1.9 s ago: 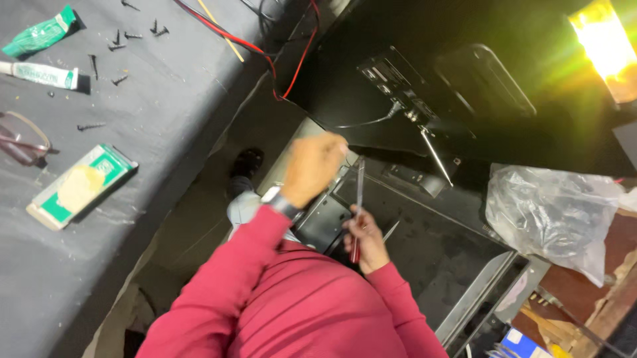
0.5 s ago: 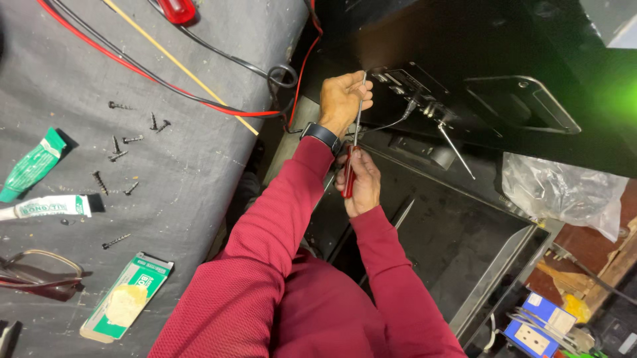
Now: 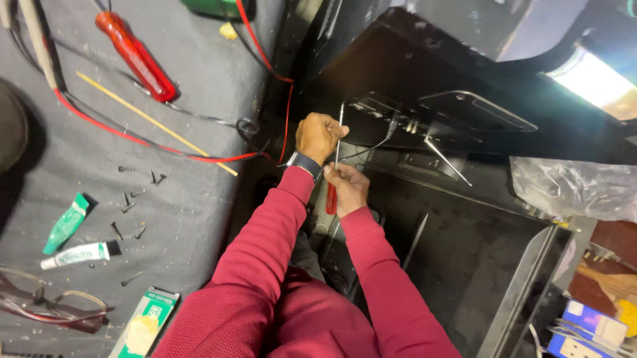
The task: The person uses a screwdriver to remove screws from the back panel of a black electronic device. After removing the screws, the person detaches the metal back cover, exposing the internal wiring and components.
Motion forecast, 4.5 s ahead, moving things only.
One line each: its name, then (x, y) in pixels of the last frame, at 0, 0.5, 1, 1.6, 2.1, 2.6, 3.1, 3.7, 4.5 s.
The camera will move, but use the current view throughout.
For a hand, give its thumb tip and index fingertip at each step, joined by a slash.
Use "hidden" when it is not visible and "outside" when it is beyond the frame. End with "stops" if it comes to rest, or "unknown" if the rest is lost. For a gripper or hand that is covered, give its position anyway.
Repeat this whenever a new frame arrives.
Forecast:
red-handled screwdriver: (335, 167) (331, 170) (327, 167) (323, 162) (321, 164) (324, 170) (321, 164) (339, 219) (384, 257)
left hand: (348, 130)/(336, 134) (345, 127)/(338, 132) (344, 122)/(347, 129) (346, 112)/(350, 120) (345, 112)/(350, 118) (347, 112)/(353, 117) (346, 110)/(353, 115) (346, 115)/(349, 122) (124, 284)/(122, 275)
right hand: (328, 168)/(331, 165) (333, 160)/(328, 160) (333, 152)/(328, 148) (330, 147)/(327, 151) (328, 151)/(324, 154) (329, 157)/(328, 166) (327, 155)/(323, 153) (342, 192)/(344, 199) (379, 250)/(374, 244)

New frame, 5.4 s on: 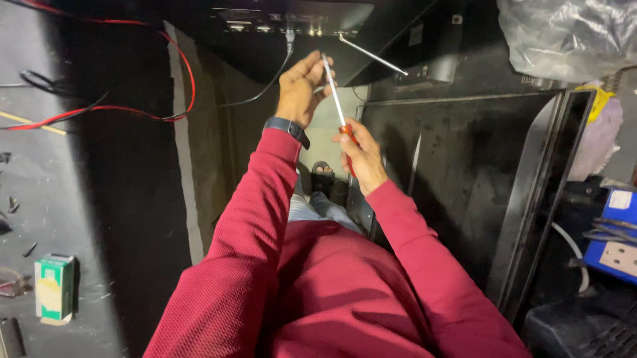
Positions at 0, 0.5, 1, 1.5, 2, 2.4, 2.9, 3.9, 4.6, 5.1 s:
red-handled screwdriver: (342, 123) (335, 105) (334, 104) (333, 104) (334, 105) (326, 103) (308, 108) hidden (297, 125) (297, 108)
black back cover panel with antenna: (291, 18) (291, 18) (291, 18) (291, 18) (291, 18) (291, 18) (291, 18) (291, 18) (281, 42) (289, 29)
left hand: (316, 63)/(320, 51) (319, 50)/(317, 37) (322, 47)/(321, 34) (321, 48)/(320, 35) (323, 47)/(322, 34) (325, 46)/(326, 39) (312, 63)/(319, 65) (304, 59)/(308, 60) (256, 25)/(281, 48) outside/(288, 26)
right hand: (343, 135)/(343, 120) (332, 117)/(334, 102) (331, 113)/(330, 100) (332, 112)/(330, 100) (336, 111)/(331, 100) (333, 102)/(321, 102) (305, 105)/(303, 103) (298, 69)/(288, 71) (319, 66)/(306, 72) (314, 51)/(302, 46)

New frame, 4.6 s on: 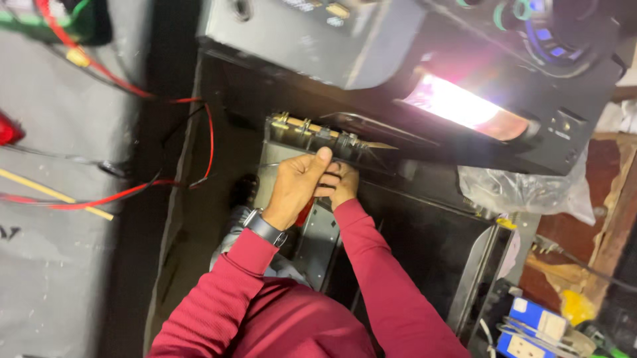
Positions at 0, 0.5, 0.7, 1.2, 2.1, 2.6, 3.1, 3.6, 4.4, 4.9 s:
red-handled screwdriver: (308, 207) (319, 200) (326, 197) (322, 200) (314, 183) (311, 189) (336, 253) (216, 226) (439, 279) (370, 223)
black back cover panel with antenna: (318, 145) (335, 144) (332, 139) (334, 139) (338, 137) (334, 140) (334, 143) (335, 154) (339, 171) (324, 178)
left hand: (325, 153)/(335, 168) (338, 135)/(346, 155) (342, 135)/(349, 156) (346, 135)/(350, 152) (347, 139)/(350, 155) (335, 142)/(342, 150) (330, 145)/(336, 155) (333, 166)/(341, 175) (340, 183)/(342, 193) (325, 189)/(326, 188)
right hand: (336, 162)/(324, 163) (341, 156)/(333, 151) (346, 156)/(339, 149) (342, 155)/(341, 144) (340, 148)/(338, 145) (338, 151)/(338, 152) (342, 217)/(340, 210) (149, 265)/(160, 247) (424, 224)/(416, 221) (368, 191)/(360, 174)

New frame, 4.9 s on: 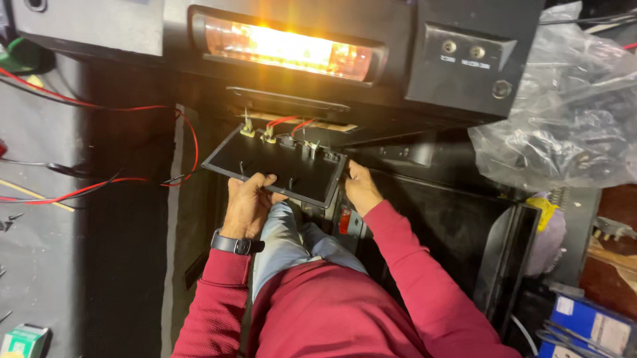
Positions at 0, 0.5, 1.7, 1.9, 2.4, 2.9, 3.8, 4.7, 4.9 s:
red-handled screwdriver: (346, 212) (336, 200) (315, 212) (315, 208) (326, 209) (325, 224) (336, 221) (349, 216) (345, 215)
left hand: (267, 173)/(267, 172) (267, 169)/(267, 156) (283, 173)/(282, 159) (280, 169)/(280, 159) (286, 166)/(290, 160) (312, 182)/(319, 176) (315, 186)/(327, 183) (313, 184)/(323, 187) (312, 184)/(323, 188)
right hand: (341, 177)/(330, 160) (327, 172)/(323, 160) (332, 174)/(325, 164) (335, 167)/(326, 161) (337, 172)/(329, 163) (341, 176)/(333, 170) (337, 175)/(331, 167) (341, 164)/(336, 158) (339, 164)/(334, 156)

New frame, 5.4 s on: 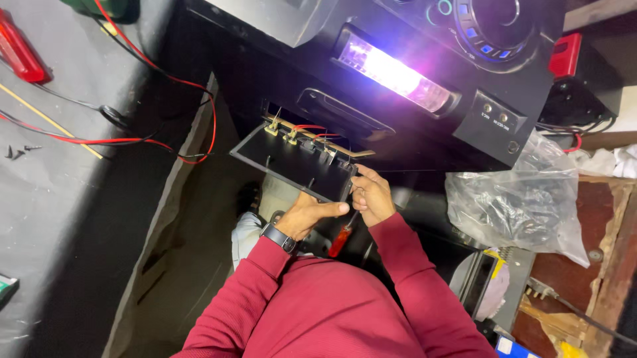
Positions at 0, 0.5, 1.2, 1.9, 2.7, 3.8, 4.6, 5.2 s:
red-handled screwdriver: (348, 227) (345, 229) (348, 232) (350, 234) (353, 232) (342, 232) (346, 236) (356, 237)
black back cover panel with antenna: (295, 161) (293, 162) (292, 161) (295, 168) (308, 165) (312, 159) (320, 159) (315, 153)
left hand: (340, 208)/(342, 191) (312, 199)/(332, 179) (340, 195)/(343, 186) (339, 211)/(341, 209) (336, 214)/(342, 211) (332, 200)/(339, 188) (333, 183)/(341, 179) (332, 192)/(340, 185)
right hand: (355, 179)/(351, 168) (355, 178)/(344, 168) (353, 179)/(343, 166) (354, 185)/(350, 169) (360, 192)/(361, 174) (351, 193)/(357, 180) (348, 189)/(346, 195) (346, 194)/(346, 194)

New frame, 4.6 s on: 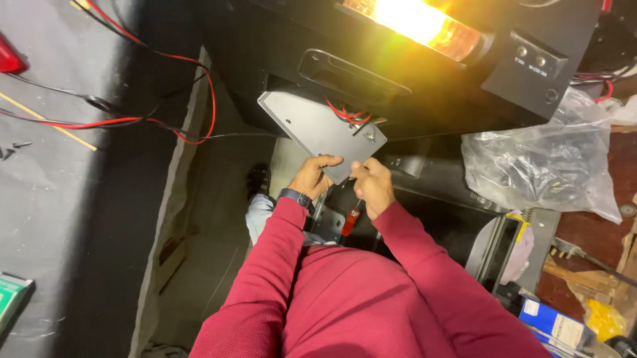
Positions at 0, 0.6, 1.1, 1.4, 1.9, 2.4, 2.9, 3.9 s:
red-handled screwdriver: (355, 211) (365, 212) (368, 202) (349, 196) (346, 202) (351, 203) (358, 203) (401, 231)
left hand: (337, 157)/(346, 153) (338, 167)/(345, 159) (343, 170)/(344, 155) (342, 172)/(346, 154) (345, 167)/(343, 150) (346, 167)/(349, 152) (345, 174)/(353, 160) (339, 182)/(348, 151)
right hand: (354, 162)/(352, 169) (353, 167)/(352, 168) (360, 155)/(361, 147) (368, 150)/(365, 140) (370, 148)/(373, 149) (372, 148)/(365, 148) (373, 150)/(365, 148) (396, 189)/(387, 182)

